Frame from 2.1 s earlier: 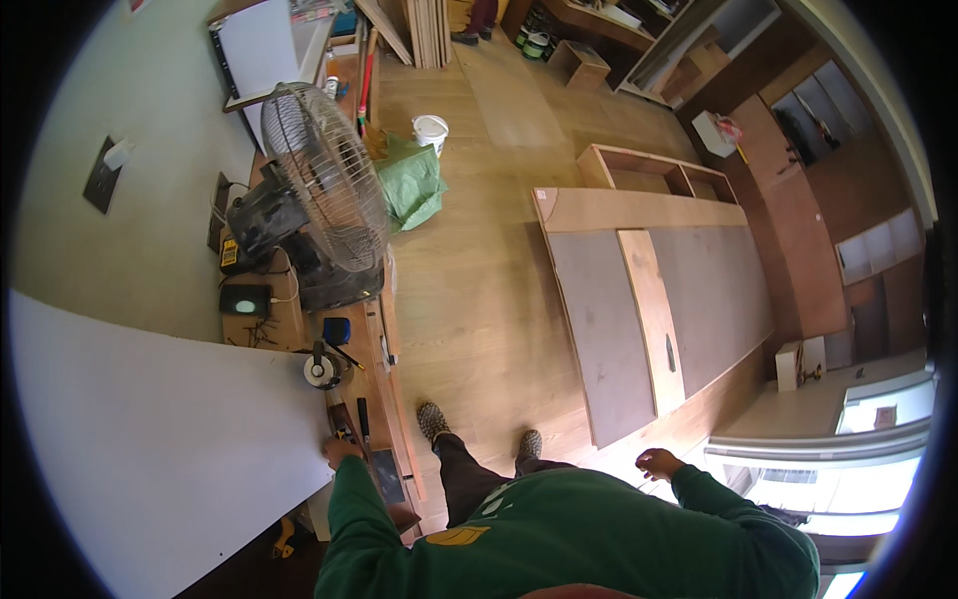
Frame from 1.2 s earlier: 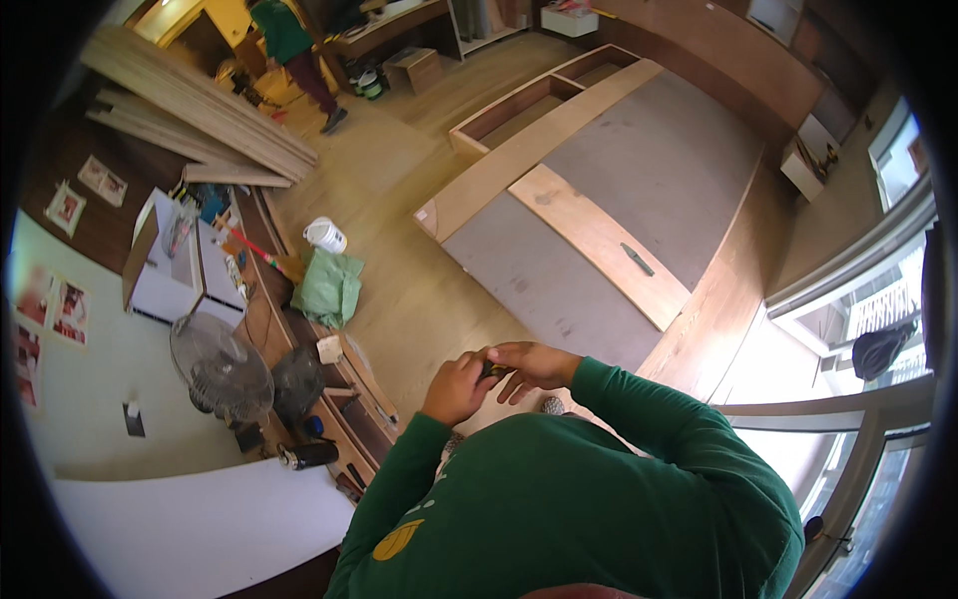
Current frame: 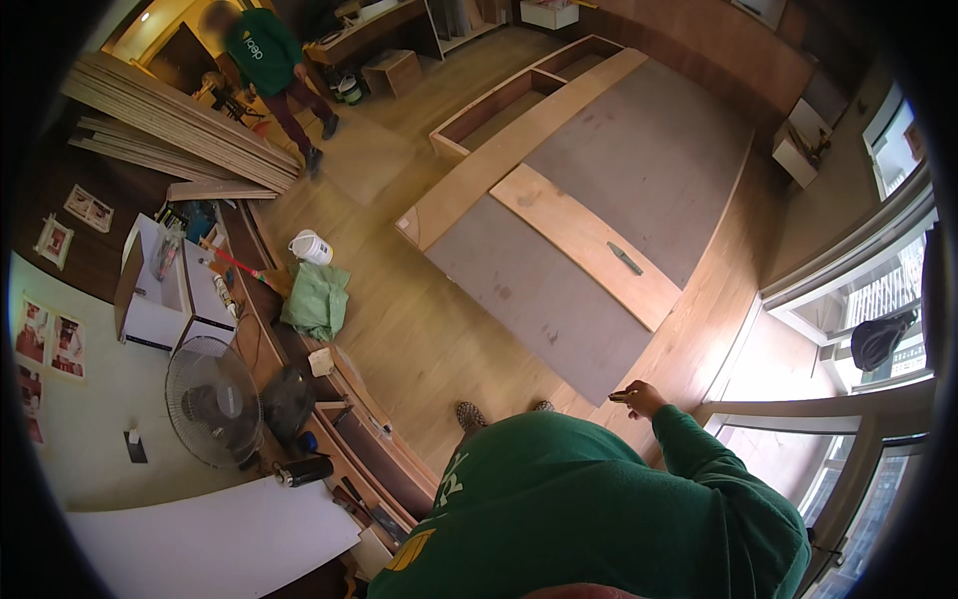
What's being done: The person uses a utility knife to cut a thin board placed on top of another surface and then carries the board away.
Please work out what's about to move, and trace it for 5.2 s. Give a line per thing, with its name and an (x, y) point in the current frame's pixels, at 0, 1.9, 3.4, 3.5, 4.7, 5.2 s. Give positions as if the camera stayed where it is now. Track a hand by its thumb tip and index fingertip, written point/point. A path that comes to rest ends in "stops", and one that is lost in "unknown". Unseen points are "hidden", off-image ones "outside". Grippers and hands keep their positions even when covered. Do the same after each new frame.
yellow and black utility knife: (621, 394) (572, 321) (543, 295) (542, 293) (543, 305) (583, 297)
left hand: (435, 479)/(435, 479) (408, 416)/(415, 425) (544, 325)/(545, 351) (545, 325)/(545, 352) (548, 328)/(548, 367) (569, 352)/(561, 335)
right hand: (625, 398)/(625, 396) (599, 335)/(582, 333) (556, 327)/(548, 304) (558, 327)/(550, 303) (562, 331)/(549, 314) (612, 319)/(588, 296)

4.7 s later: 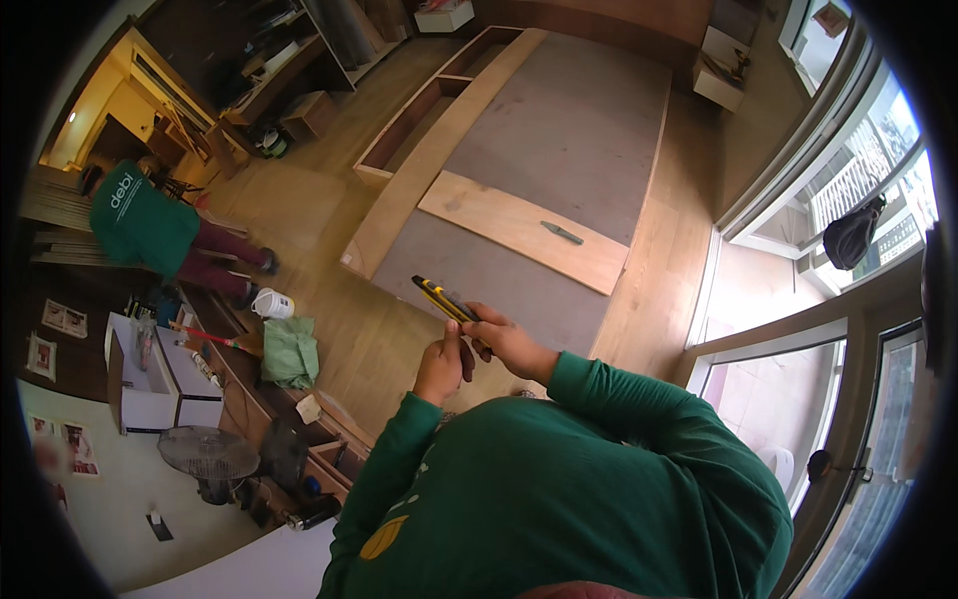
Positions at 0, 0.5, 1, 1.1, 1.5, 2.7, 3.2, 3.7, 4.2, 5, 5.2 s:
yellow and black utility knife: (446, 302) (474, 285) (452, 297) (456, 296) (443, 303) (473, 280) (454, 303) (447, 304) (453, 299) stops
left hand: (456, 323)/(471, 359) (475, 340)/(462, 326) (479, 321)/(476, 333) (481, 333)/(470, 330) (471, 338)/(460, 335) (483, 324)/(482, 339) (445, 314)/(478, 339) (452, 315)/(465, 329) (473, 320)/(466, 325) (469, 319)/(465, 330) (472, 322)/(456, 317)
right hand: (466, 322)/(458, 309) (503, 298)/(483, 282) (484, 310)/(465, 294) (486, 307)/(467, 292) (475, 317)/(457, 305) (494, 303)/(490, 298) (484, 327)/(474, 310) (482, 326)/(470, 311) (487, 321)/(475, 303) (496, 309)/(471, 307) (495, 309)/(471, 309)

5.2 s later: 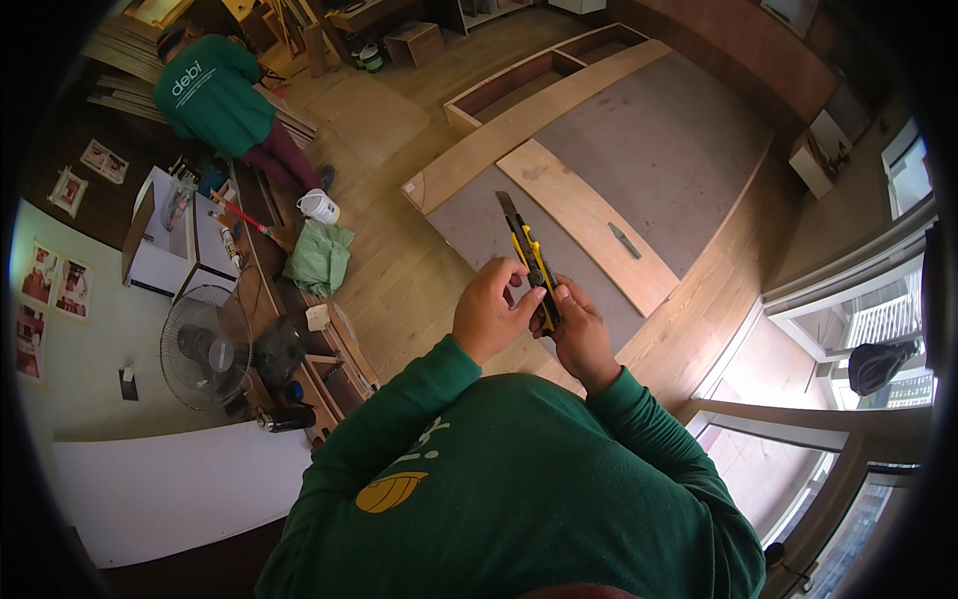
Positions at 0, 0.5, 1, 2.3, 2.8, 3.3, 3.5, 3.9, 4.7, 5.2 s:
yellow and black utility knife: (531, 261) (541, 258) (537, 267) (522, 269) (524, 268) (521, 266) (520, 268) (518, 272) (596, 297) (624, 383)
left hand: (539, 289)/(525, 278) (547, 303)/(544, 288) (545, 292)/(537, 303) (520, 283)/(531, 312) (522, 280)/(537, 310) (533, 294)/(525, 305) (523, 285)/(530, 309) (520, 290)/(531, 311) (463, 412)/(491, 390) outside/(350, 594)
right hand: (564, 284)/(539, 276) (560, 277)/(553, 294) (569, 278)/(550, 298) (552, 293)/(535, 286) (549, 294)/(530, 288) (548, 292)/(533, 282) (549, 293)/(531, 283) (551, 297)/(529, 288) (604, 312)/(596, 325) (621, 390)/(631, 396)

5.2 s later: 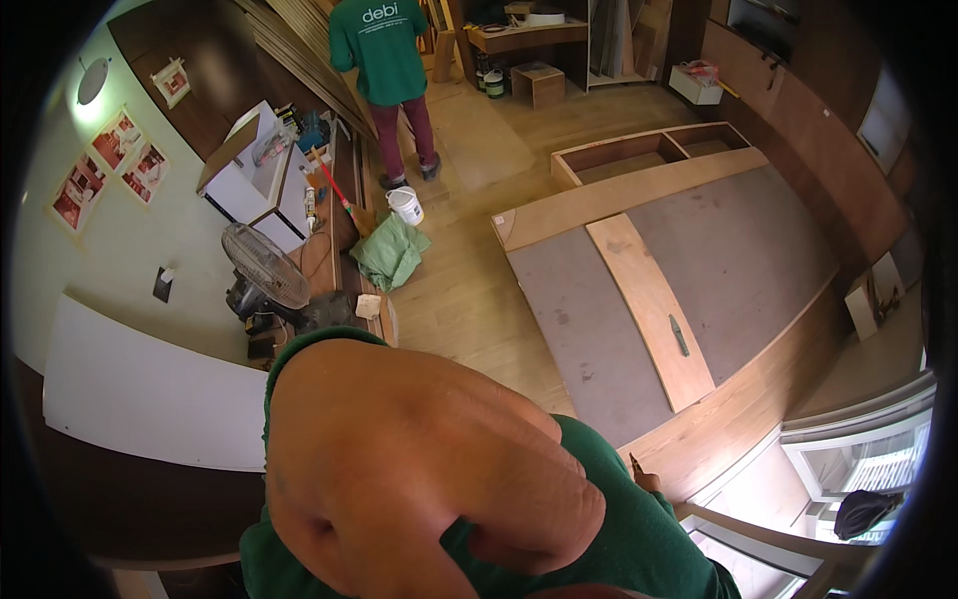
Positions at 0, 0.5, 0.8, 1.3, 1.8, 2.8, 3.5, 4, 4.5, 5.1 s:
yellow and black utility knife: (636, 467) (636, 455) (631, 455) (618, 465) (619, 479) (621, 453) (599, 352) (598, 308) (608, 260) (597, 256)
thin gray rectangular board: (587, 332) (587, 332) (587, 332) (587, 332) (587, 332) (587, 332) (587, 332) (571, 311) (563, 280) (562, 273)
left hand: (436, 597)/(491, 561) outside outside (578, 539)/(597, 557) (479, 277)/(493, 278) (423, 382)/(413, 392) (510, 290)/(507, 299) (528, 293)/(513, 301) (544, 255)/(541, 260) (545, 248)/(542, 254)
right hand: (631, 472)/(638, 481) (631, 460)/(638, 469) (627, 457)/(633, 469) (617, 468)/(621, 481) (622, 479)/(620, 494) (618, 458)/(616, 471) (597, 357)/(595, 366) (595, 311)/(596, 316) (607, 262)/(611, 269) (599, 258)/(601, 263)

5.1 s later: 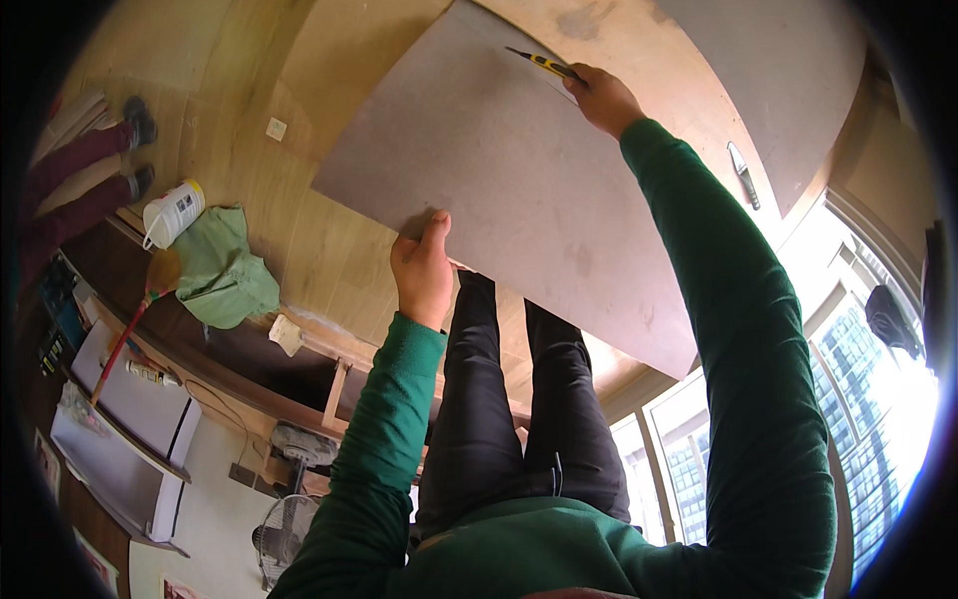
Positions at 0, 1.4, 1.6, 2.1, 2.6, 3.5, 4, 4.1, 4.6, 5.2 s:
yellow and black utility knife: (554, 67) (656, 154) (694, 196) (688, 316) (703, 243) (706, 236) (728, 338) (715, 357) (639, 414) (699, 390)
thin gray rectangular board: (501, 180) (531, 212) (537, 218) (562, 211) (562, 219) (611, 261) (606, 299) (602, 306) (606, 355) (552, 459)
left hand: (439, 213)/(442, 222) (431, 243)/(415, 225) (431, 258)/(424, 246) (448, 267)/(454, 260) (504, 270)/(503, 272) (523, 278)/(516, 282) (468, 329)/(457, 336) (467, 345)/(458, 358) (518, 407)/(512, 422) (527, 532)/(529, 532)
right hand: (566, 79)/(570, 78) (670, 167)/(671, 169) (703, 211)/(703, 212) (693, 331)/(693, 328) (709, 259)/(707, 255) (716, 247)/(712, 239) (730, 346)/(729, 342) (715, 364)/(714, 361) (644, 424)/(640, 418) (698, 402)/(692, 403)

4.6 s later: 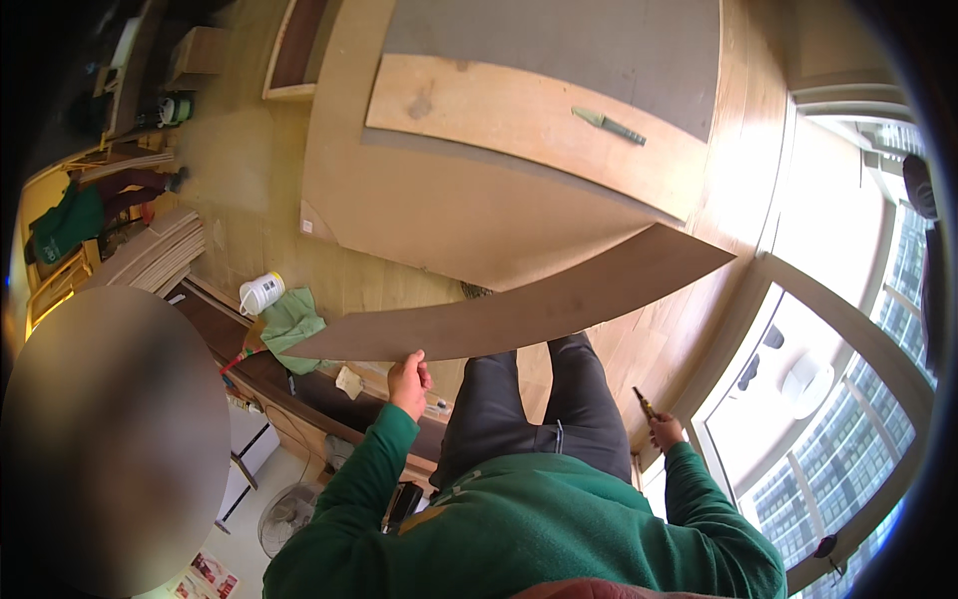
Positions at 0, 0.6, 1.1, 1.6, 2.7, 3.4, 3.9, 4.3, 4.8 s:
yellow and black utility knife: (647, 407) (678, 352) (681, 286) hidden hidden (339, 225) (341, 279) (328, 307) (333, 311)
thin gray rectangular board: (509, 314) (385, 363) (263, 459) (250, 440) (245, 491) (224, 459) (196, 402) (182, 387) (182, 392)
left hand: (419, 350)/(417, 363) (359, 396)/(373, 409) (326, 482)/(343, 470) (305, 465)/(313, 451) (279, 503)/(282, 491) (244, 465)/(248, 460) (215, 418)/(217, 411) (202, 403)/(204, 395) (201, 405)/(203, 398)
right hand: (653, 417)/(652, 414) (684, 366)/(679, 370) (695, 298)/(696, 305) (674, 262)/(673, 255) (499, 276)/(514, 270) (346, 229)/(357, 227) (344, 289)/(358, 284) (331, 320)/(344, 313) (336, 324)/(349, 317)

